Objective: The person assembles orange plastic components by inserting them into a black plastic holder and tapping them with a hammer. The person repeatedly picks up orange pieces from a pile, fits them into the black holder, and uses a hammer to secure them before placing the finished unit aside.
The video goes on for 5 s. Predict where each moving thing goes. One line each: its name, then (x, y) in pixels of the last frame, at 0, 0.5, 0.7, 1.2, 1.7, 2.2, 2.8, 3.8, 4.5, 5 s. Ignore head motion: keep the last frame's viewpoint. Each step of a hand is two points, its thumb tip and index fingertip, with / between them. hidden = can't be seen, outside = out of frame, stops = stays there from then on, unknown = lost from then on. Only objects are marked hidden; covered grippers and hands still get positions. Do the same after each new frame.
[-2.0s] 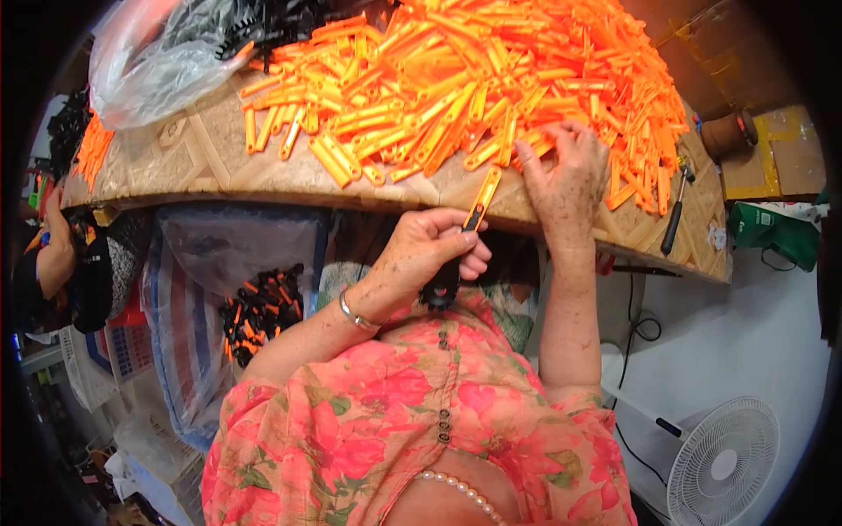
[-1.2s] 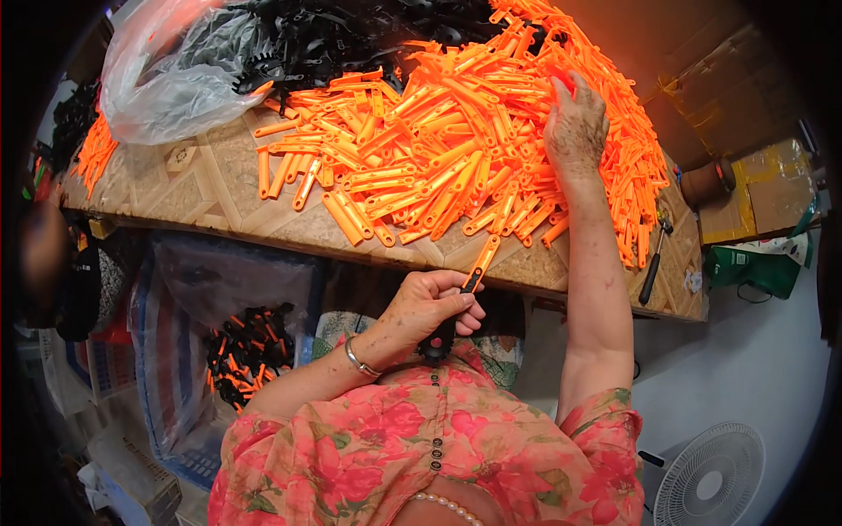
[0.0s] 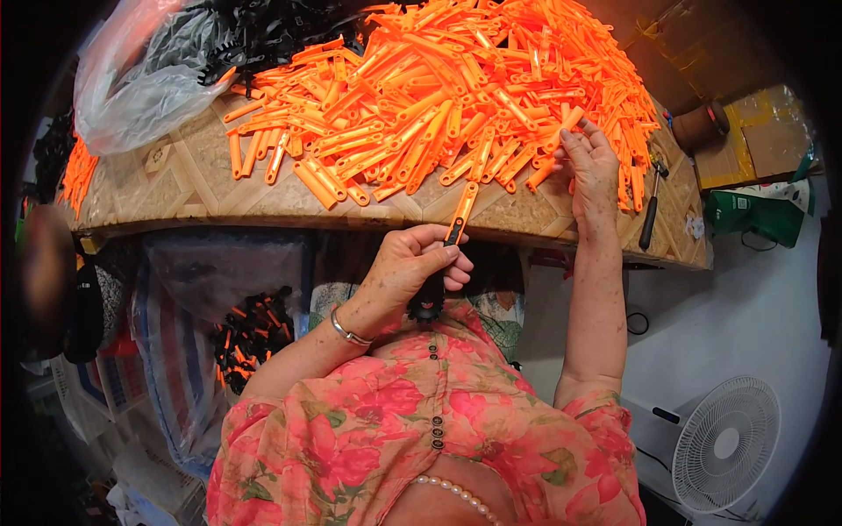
black pasta server with orange handle half: (446, 252) (446, 251) (442, 257) (446, 274) (446, 281) (449, 281) (452, 281) (466, 282) (453, 266) (460, 249)
orange plastic handle half: (568, 126) (499, 191) (476, 231) (482, 257) (479, 269) (480, 269) (488, 270) (485, 276) (482, 237) (474, 209)
small hammer with black grip: (653, 205) (653, 205) (653, 205) (653, 205) (653, 205) (653, 205) (653, 205) (653, 205) (664, 203) (671, 202)
left hand: (456, 247)/(466, 241) (453, 250)/(462, 246) (454, 252)/(464, 250) (466, 268)/(471, 272) (465, 283)/(472, 280) (465, 281)/(464, 278) (468, 288)/(467, 279) (461, 285)/(458, 278) (463, 262)/(468, 271) (469, 235)/(479, 245)
right hand: (563, 127)/(570, 114) (507, 192)/(493, 178) (486, 236)/(471, 220) (492, 263)/(482, 245) (486, 275)/(473, 257) (487, 276)/(476, 256) (492, 283)/(477, 270) (481, 278)/(493, 278) (626, 186)/(628, 163) (662, 201)/(671, 188)

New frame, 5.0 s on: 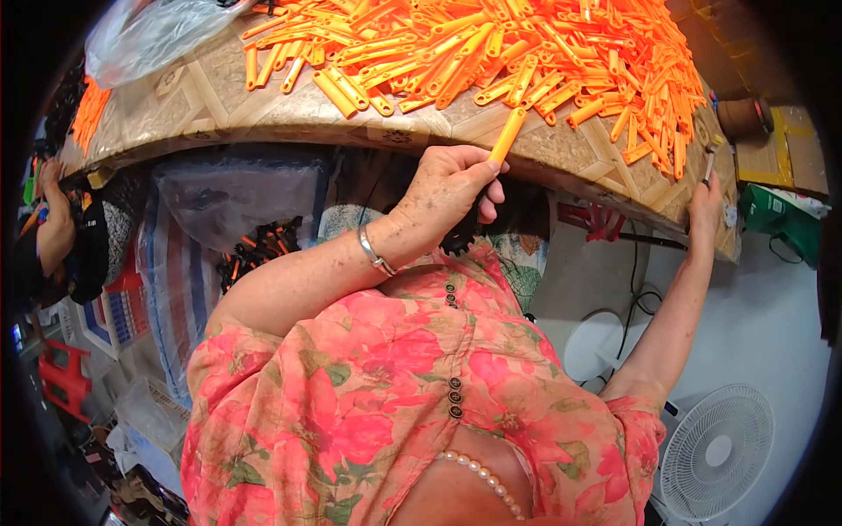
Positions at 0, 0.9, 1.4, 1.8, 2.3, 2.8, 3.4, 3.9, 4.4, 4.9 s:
black pasta server with orange handle half: (487, 178) (489, 169) (489, 171) (484, 171) (486, 163) (486, 161) (503, 183) (514, 204) (474, 170) (474, 157)
orange plastic handle half: (507, 137) (504, 131) (505, 130) (501, 132) (500, 122) (498, 121) (546, 165) (562, 182) (491, 137) (493, 115)
small hammer with black grip: (707, 180) (578, 182) (556, 185) (551, 188) (550, 188) (570, 183) (585, 186) (596, 164) (540, 179) (534, 192)
left hand: (499, 163)/(508, 176) (502, 155)/(509, 173) (498, 154)/(508, 165) (490, 163)/(500, 169) (495, 162)/(500, 167) (492, 158)/(498, 163) (493, 194)/(504, 171) (504, 187)/(523, 193) (475, 176)/(493, 170) (481, 161)/(495, 162)
right hand: (698, 175)/(708, 166) (568, 214)/(574, 165) (562, 214)/(563, 166) (559, 214)/(561, 167) (560, 214)/(560, 167) (562, 213)/(570, 164) (559, 195)/(570, 162) (585, 174)/(575, 152) (553, 201)/(553, 155) (552, 214)/(543, 170)

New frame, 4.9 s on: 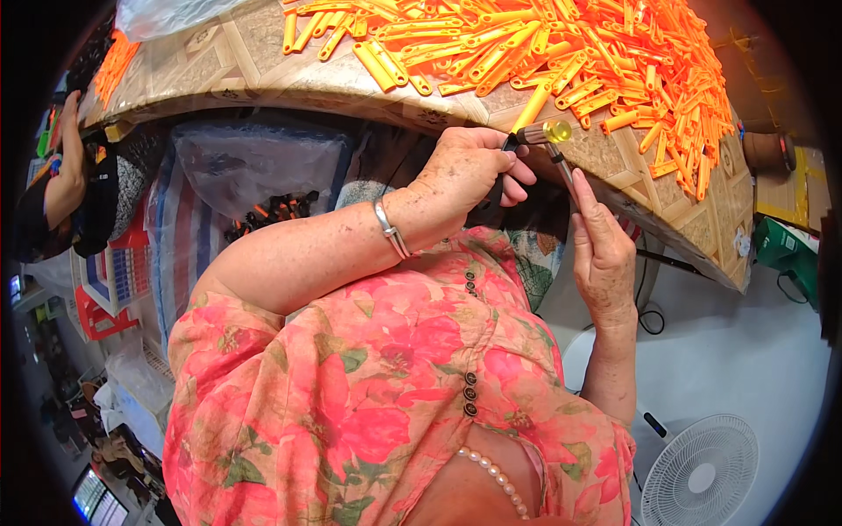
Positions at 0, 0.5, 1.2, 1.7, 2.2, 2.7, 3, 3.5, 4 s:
black pasta server with orange handle half: (508, 149) (510, 148) (506, 153) (483, 156) (215, 248) hidden hidden hidden hidden
orange plastic handle half: (531, 110) (530, 111) (528, 117) (516, 111) (195, 239) hidden hidden hidden hidden
small hammer with black grip: (571, 188) (594, 174) (631, 156) (726, 231) (720, 217) stops
left hand: (514, 154)/(527, 157) (516, 155)/(527, 157) (508, 154)/(521, 151) (475, 147)/(505, 157) (207, 239)/(213, 232) (385, 46)/(398, 21) (430, 28)/(436, 10) outside outside
right hand: (577, 217)/(575, 172) (584, 203)/(591, 158) (624, 185)/(639, 144) (721, 225)/(735, 216) (714, 220)/(722, 210) (722, 224)/(729, 214) (688, 227)/(699, 207) (442, 116)/(424, 82) (474, 48)/(459, 27)

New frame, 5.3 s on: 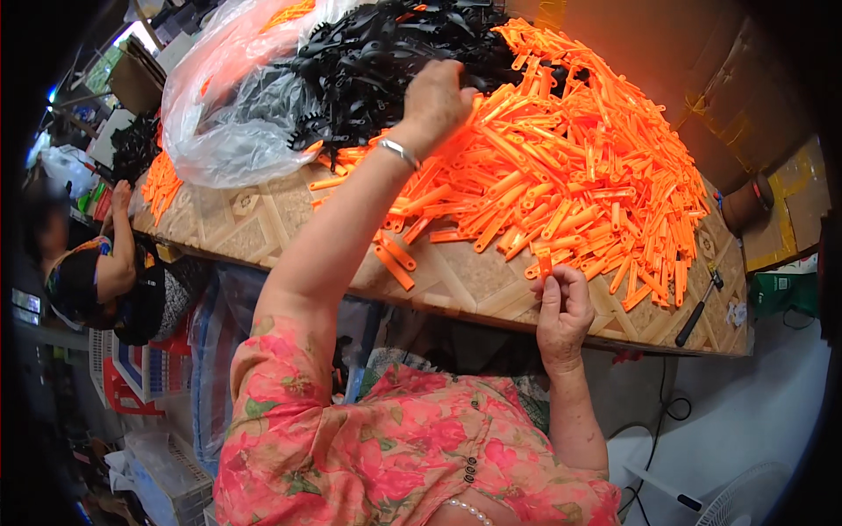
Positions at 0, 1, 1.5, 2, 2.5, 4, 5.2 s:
orange plastic handle half: (545, 264) (584, 265) (575, 302) (538, 314) (552, 306) (509, 340) (520, 352)
black pasta server head: hidden (476, 171) (516, 268) (491, 273) (495, 313) (480, 339) hidden
left hand: (469, 86)/(458, 68) (426, 185)/(440, 189) (513, 272)/(524, 256) (484, 256)/(505, 251) (499, 317)/(513, 313) (496, 353)/(488, 337) (487, 353)/(486, 340)
right hand: (549, 278)/(549, 273) (589, 265)/(582, 248) (564, 299)/(541, 298) (524, 310)/(511, 300) (550, 316)/(545, 301) (510, 346)/(512, 334) (509, 355)/(511, 350)

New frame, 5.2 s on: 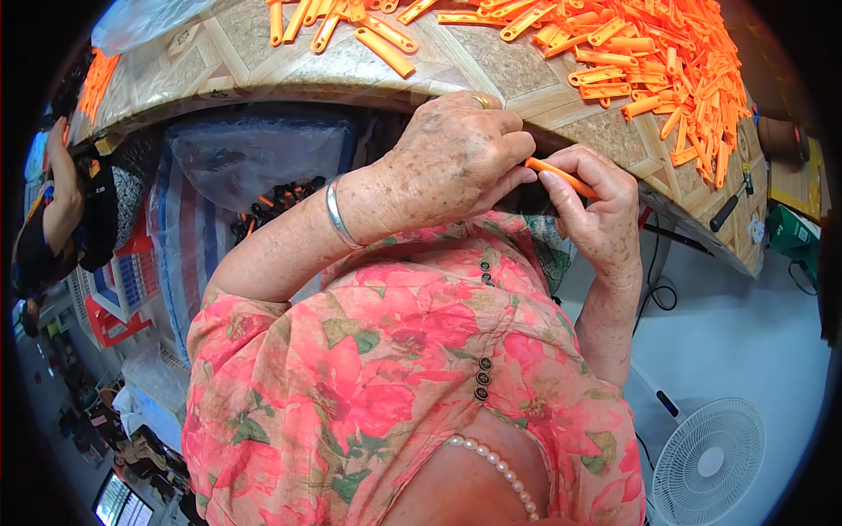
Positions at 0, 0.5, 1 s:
orange plastic handle half: (562, 178) (534, 177) (522, 197)
left hand: (515, 174)/(516, 154) (505, 188)/(509, 165) (498, 203)/(511, 217)
right hand: (546, 180)/(549, 173) (533, 178)/(543, 170) (538, 198)/(527, 172)

